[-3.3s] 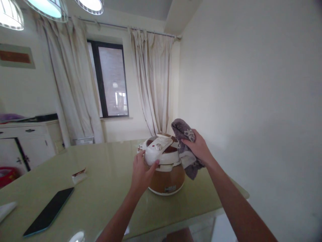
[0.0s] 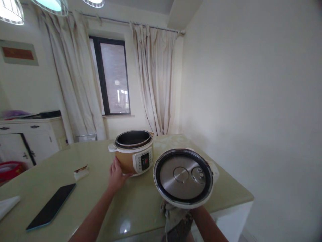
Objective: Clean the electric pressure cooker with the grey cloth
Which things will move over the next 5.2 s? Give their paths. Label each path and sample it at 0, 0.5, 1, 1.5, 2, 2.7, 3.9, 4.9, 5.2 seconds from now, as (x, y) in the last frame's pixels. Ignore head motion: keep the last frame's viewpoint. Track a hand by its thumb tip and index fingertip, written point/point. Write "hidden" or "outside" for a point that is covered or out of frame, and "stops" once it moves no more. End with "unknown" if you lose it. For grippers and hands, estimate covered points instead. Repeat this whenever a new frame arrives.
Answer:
grey patterned cloth: hidden hidden (197, 227) (206, 161) (167, 178) (179, 193) (164, 188) (162, 190) (172, 178)
round pressure cooker lid: hidden (172, 184) (172, 185) (173, 187) (173, 185) (172, 185) (170, 183) (165, 180) (166, 180)
left hand: (132, 171)/(116, 159) (149, 177)/(154, 179) (153, 180)/(153, 179) (155, 179)/(156, 179) (151, 175)/(153, 174) (150, 174)/(150, 168) (146, 174)/(148, 167) (140, 173)/(143, 168) (141, 173)/(144, 167)

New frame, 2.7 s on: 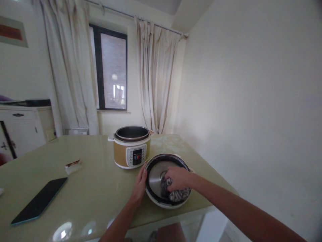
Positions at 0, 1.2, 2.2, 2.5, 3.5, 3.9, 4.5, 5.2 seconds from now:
grey patterned cloth: (174, 188) (159, 184) (158, 185) (168, 174) (168, 183) (148, 169) (165, 163) (173, 168)
round pressure cooker lid: (168, 180) (166, 178) (161, 176) (162, 176) (161, 175) (162, 175) stops
left hand: (147, 169)/(147, 163) (143, 169)/(145, 163) (137, 168)/(139, 163) (138, 168)/(141, 163) (137, 169)/(140, 163) (137, 169)/(140, 162) (141, 169)/(141, 162) (141, 168)/(143, 162)
right hand: (167, 189)/(165, 181) (148, 170)/(150, 165) (157, 196)/(153, 186) (166, 163)/(162, 157) (166, 192)/(159, 178) (144, 171)/(144, 160) (161, 164)/(160, 157) (170, 162)/(167, 157)

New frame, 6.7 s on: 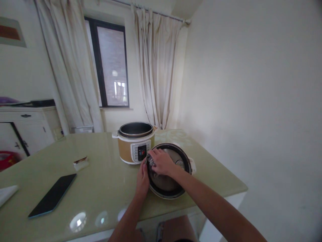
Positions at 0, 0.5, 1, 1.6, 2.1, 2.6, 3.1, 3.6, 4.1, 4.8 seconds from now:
grey patterned cloth: (153, 165) (171, 173) (157, 176) (160, 169) (174, 176) (162, 161) (163, 172) (165, 172) (170, 174) (167, 168)
left hand: (145, 163)/(147, 157) (145, 163)/(147, 157) (145, 163)/(146, 157) (145, 163)/(146, 157) (147, 164)/(146, 157) (146, 164)/(146, 157) (149, 164)/(145, 157) (144, 166)/(141, 158) (173, 182)/(165, 159) (167, 174)/(166, 162)
right hand: (153, 165)/(150, 153) (167, 173)/(163, 164) (154, 179)/(152, 167) (154, 161)/(155, 153) (169, 177)/(165, 165) (156, 157)/(157, 147) (163, 164)/(164, 150) (184, 157)/(180, 156) (184, 160)/(181, 157) (184, 160)/(181, 157)

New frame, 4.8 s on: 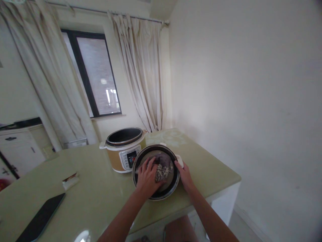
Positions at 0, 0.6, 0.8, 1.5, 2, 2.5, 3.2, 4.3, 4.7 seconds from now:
grey patterned cloth: (160, 171) (164, 174) (155, 166) (158, 173) (161, 168) (150, 169) (151, 179) (150, 172) (158, 165)
left hand: (160, 177)/(158, 165) (169, 184)/(163, 164) (156, 171)/(157, 154) (156, 181)/(160, 166) (165, 171)/(162, 161) (153, 170)/(155, 157) (152, 186)/(160, 169) (152, 177)/(159, 165) (161, 165)/(161, 155)

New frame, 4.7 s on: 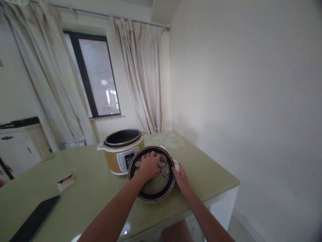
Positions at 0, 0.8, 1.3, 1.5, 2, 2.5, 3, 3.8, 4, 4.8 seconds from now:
grey patterned cloth: (155, 167) (143, 174) (158, 172) (156, 171) (125, 164) (153, 187) (154, 172) (124, 166) (131, 190) (161, 185)
left hand: (159, 168)/(160, 157) (146, 174)/(152, 163) (160, 174)/(162, 161) (155, 174)/(160, 162) (144, 165)/(145, 164) (156, 190)/(162, 178) (162, 174)/(168, 169) (141, 162)/(141, 162) (137, 192)/(142, 181) (169, 184)/(168, 173)

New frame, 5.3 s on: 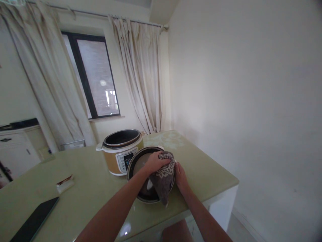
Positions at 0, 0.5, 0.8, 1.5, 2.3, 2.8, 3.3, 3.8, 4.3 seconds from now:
grey patterned cloth: (163, 175) (134, 175) (138, 196) (157, 178) (147, 189) (158, 180) (148, 183) (155, 182) (140, 188)
left hand: (167, 162)/(165, 157) (138, 162)/(139, 160) (144, 196)/(149, 182) (160, 164)/(158, 160) (151, 188)/(157, 175) (163, 171)/(160, 163) (149, 175)/(152, 163) (161, 178)/(160, 169) (143, 183)/(151, 173)
right hand: (175, 162)/(169, 162) (174, 162)/(168, 162) (173, 162)/(167, 164) (174, 161)/(168, 162) (171, 164)/(167, 166) (170, 166)/(169, 165) stops

